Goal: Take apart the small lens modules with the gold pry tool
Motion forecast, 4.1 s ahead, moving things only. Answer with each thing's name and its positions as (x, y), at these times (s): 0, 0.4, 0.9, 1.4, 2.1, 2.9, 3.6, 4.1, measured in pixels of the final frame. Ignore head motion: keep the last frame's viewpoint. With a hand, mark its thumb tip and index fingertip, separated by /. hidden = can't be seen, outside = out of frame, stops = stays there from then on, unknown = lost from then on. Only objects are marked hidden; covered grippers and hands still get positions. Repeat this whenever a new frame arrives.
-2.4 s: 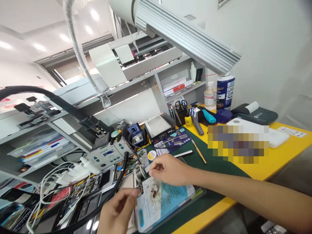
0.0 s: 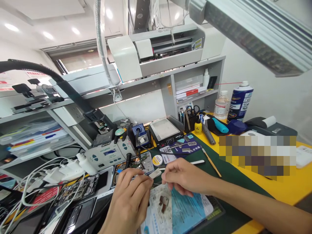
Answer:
small lens module with brown flex cable: (163, 203) (163, 203) (163, 203) (163, 203) (163, 203) (164, 198) (167, 173) (164, 199)
left hand: (148, 184)/(156, 184) (149, 187)/(159, 186) (146, 184)/(156, 185) (146, 184)/(155, 184) (147, 184)/(153, 184) (144, 181)/(148, 181) (145, 181)/(149, 183) (145, 182)/(150, 184)
right hand: (163, 181)/(166, 186) (168, 193)/(166, 199) (166, 185)/(168, 190) (176, 190)/(178, 195) (172, 203)/(164, 194) (165, 210)/(164, 200) (166, 169)/(171, 177) (165, 209)/(167, 200)

